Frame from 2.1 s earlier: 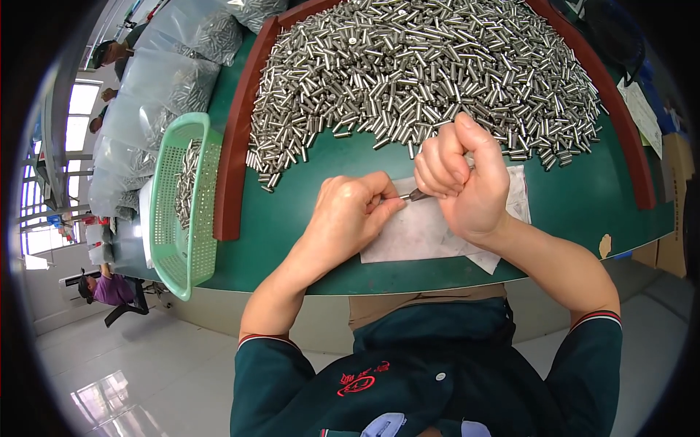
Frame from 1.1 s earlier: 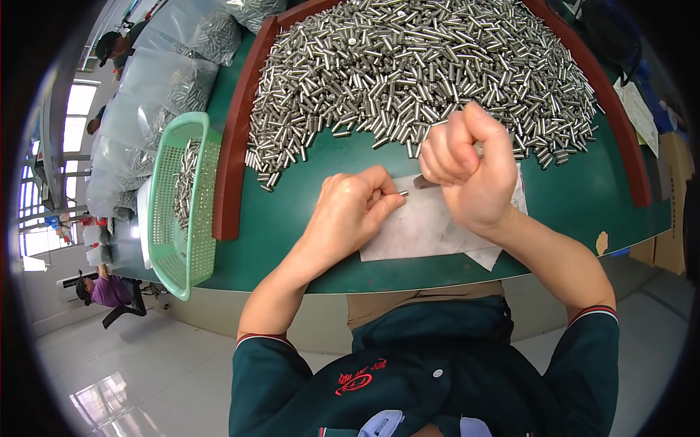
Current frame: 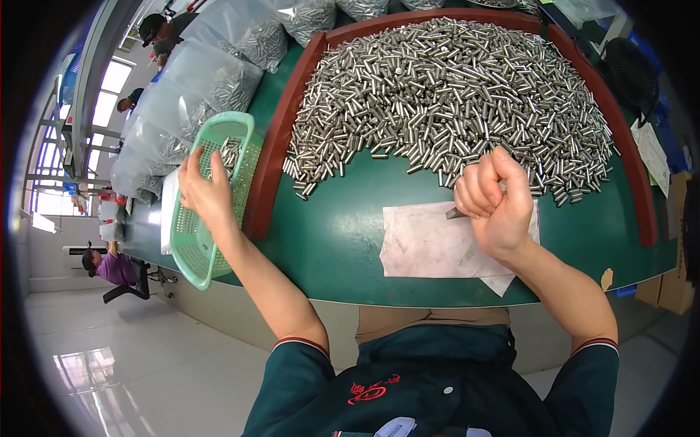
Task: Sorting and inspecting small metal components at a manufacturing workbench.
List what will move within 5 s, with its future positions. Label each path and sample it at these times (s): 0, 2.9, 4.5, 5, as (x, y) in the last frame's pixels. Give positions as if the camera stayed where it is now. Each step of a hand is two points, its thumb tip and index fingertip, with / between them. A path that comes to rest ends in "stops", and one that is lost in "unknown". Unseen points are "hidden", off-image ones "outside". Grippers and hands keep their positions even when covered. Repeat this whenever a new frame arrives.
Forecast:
small steel pin: hidden (385, 164) (410, 162) (431, 217)
left hand: (207, 153)/(199, 148) (381, 156)/(401, 160) (404, 166)/(413, 160) (428, 222)/(422, 215)

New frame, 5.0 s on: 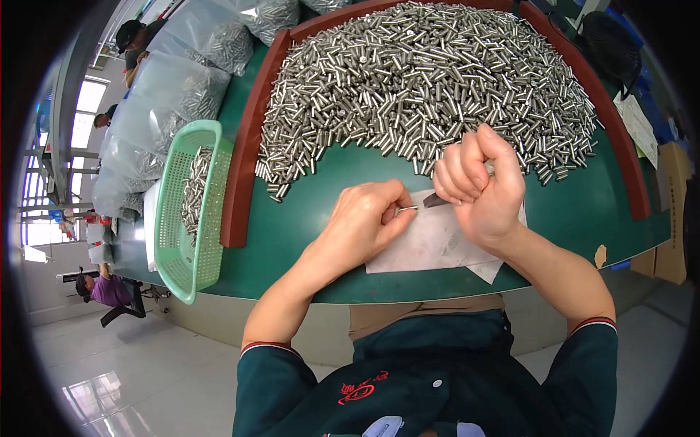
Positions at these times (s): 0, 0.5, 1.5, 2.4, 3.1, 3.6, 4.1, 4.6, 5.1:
metal scraper tool with taped handle: (433, 201) (430, 204) (425, 209) (435, 204) hidden hidden (436, 203) (429, 207) (422, 211)
small steel pin: (408, 209) (411, 210) (413, 207) (354, 163) hidden hidden hidden hidden hidden
small steel pin: hidden hidden hidden hidden hidden (382, 161) (394, 187) (406, 214) (406, 214)
left hand: (406, 214)/(399, 208) (402, 215)/(391, 213) (406, 213)/(395, 210) (349, 150)/(362, 152) (384, 160)/(380, 163) (377, 158)/(386, 156) (405, 209)/(399, 205) (402, 220)/(389, 210) (402, 220)/(387, 212)

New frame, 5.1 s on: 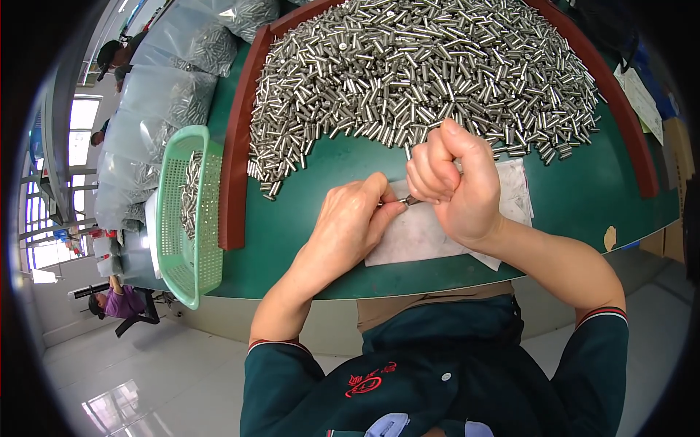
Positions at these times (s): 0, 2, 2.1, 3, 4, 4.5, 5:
metal scraper tool with taped handle: (413, 199) (435, 192) (437, 190) (439, 189) hidden hidden (432, 188)
small steel pin: hidden hidden hidden (364, 143) (366, 147) (357, 146) (340, 160)
left hand: (397, 209)/(380, 202) (383, 150)/(375, 144) (378, 156)/(375, 149) (366, 154)/(365, 147) (359, 149)/(372, 144) (346, 145)/(371, 143) (320, 130)/(327, 161)
right hand: (445, 121)/(456, 181) (465, 107)/(475, 165) stops

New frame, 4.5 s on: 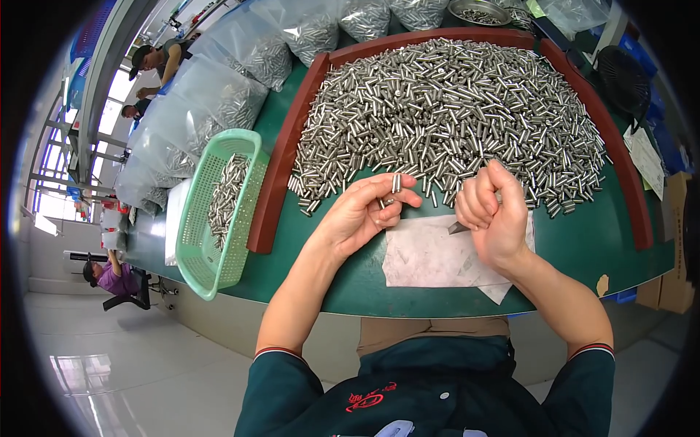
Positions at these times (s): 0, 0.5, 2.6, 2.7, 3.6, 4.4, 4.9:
metal scraper tool with taped handle: hidden (455, 228) (460, 231) (461, 228) (446, 236) (443, 236) (450, 228)
small steel pin: (396, 184) (380, 193) hidden hidden hidden hidden hidden
small steel pin: hidden hidden (408, 187) (419, 213) (424, 236) stops
left hand: (387, 181)/(408, 183) (368, 163)/(370, 191) (406, 195)/(403, 186) (415, 218)/(411, 210) (419, 243)/(413, 235) stops

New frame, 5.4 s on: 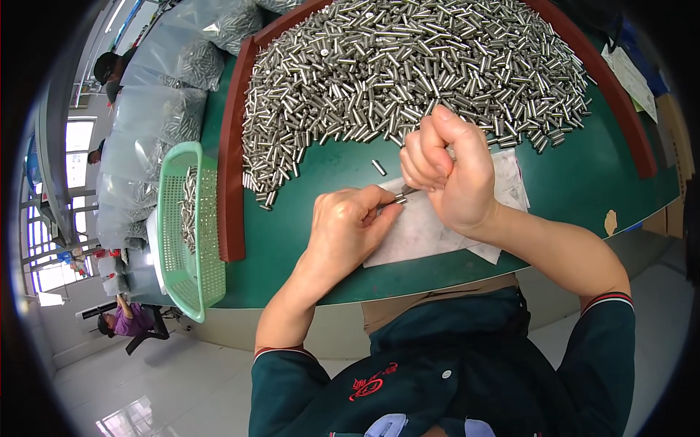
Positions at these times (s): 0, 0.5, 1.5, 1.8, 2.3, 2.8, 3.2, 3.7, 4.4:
metal scraper tool with taped handle: (409, 189) (408, 189) (424, 192) (422, 188) (425, 186) (435, 203) (442, 217) (460, 192) (458, 200)
small steel pin: (399, 200) (400, 200) (399, 199) (394, 192) (365, 164) (371, 166) (375, 166) (379, 169) (344, 159)
left hand: (390, 209)/(381, 205) (391, 209)/(383, 206) (391, 209)/(380, 208) (383, 197)/(384, 190) (353, 163)/(370, 163) (373, 173)/(383, 165) (373, 176)/(378, 162) (376, 177)/(383, 165) (332, 156)/(359, 153)
right hand: (437, 108)/(447, 168) (437, 108)/(447, 168) (432, 127)/(447, 180) (434, 114)/(450, 174) (440, 113)/(457, 169) unknown

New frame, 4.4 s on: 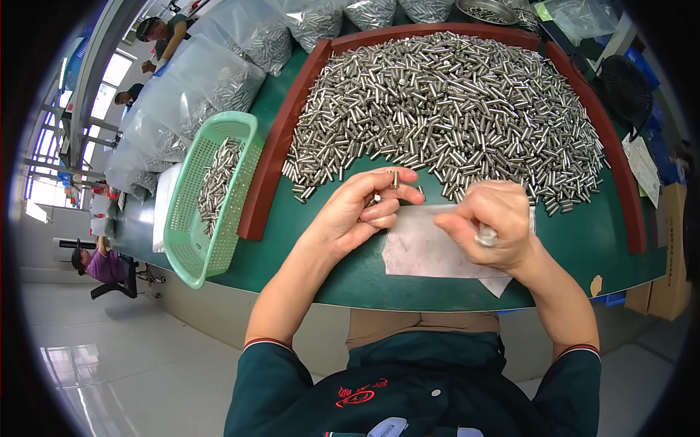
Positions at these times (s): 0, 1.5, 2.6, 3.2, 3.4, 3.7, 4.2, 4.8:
metal scraper tool with taped handle: (486, 235) (483, 213) (487, 201) stops
small steel pin: (395, 179) (378, 175) hidden hidden hidden hidden hidden hidden
small steel pin: (421, 193) (421, 193) (407, 178) (389, 166) (386, 165) (379, 166) hidden hidden
left hand: (386, 173)/(408, 178) (370, 163)/(388, 169) (404, 179)/(406, 180) (380, 162)/(394, 171) (376, 160)/(392, 169) (369, 150)/(388, 173) (413, 171)/(410, 164) (389, 163)/(386, 170)
right hand: (442, 211)/(462, 220) (437, 207)/(433, 205) (451, 175)/(449, 183) stops

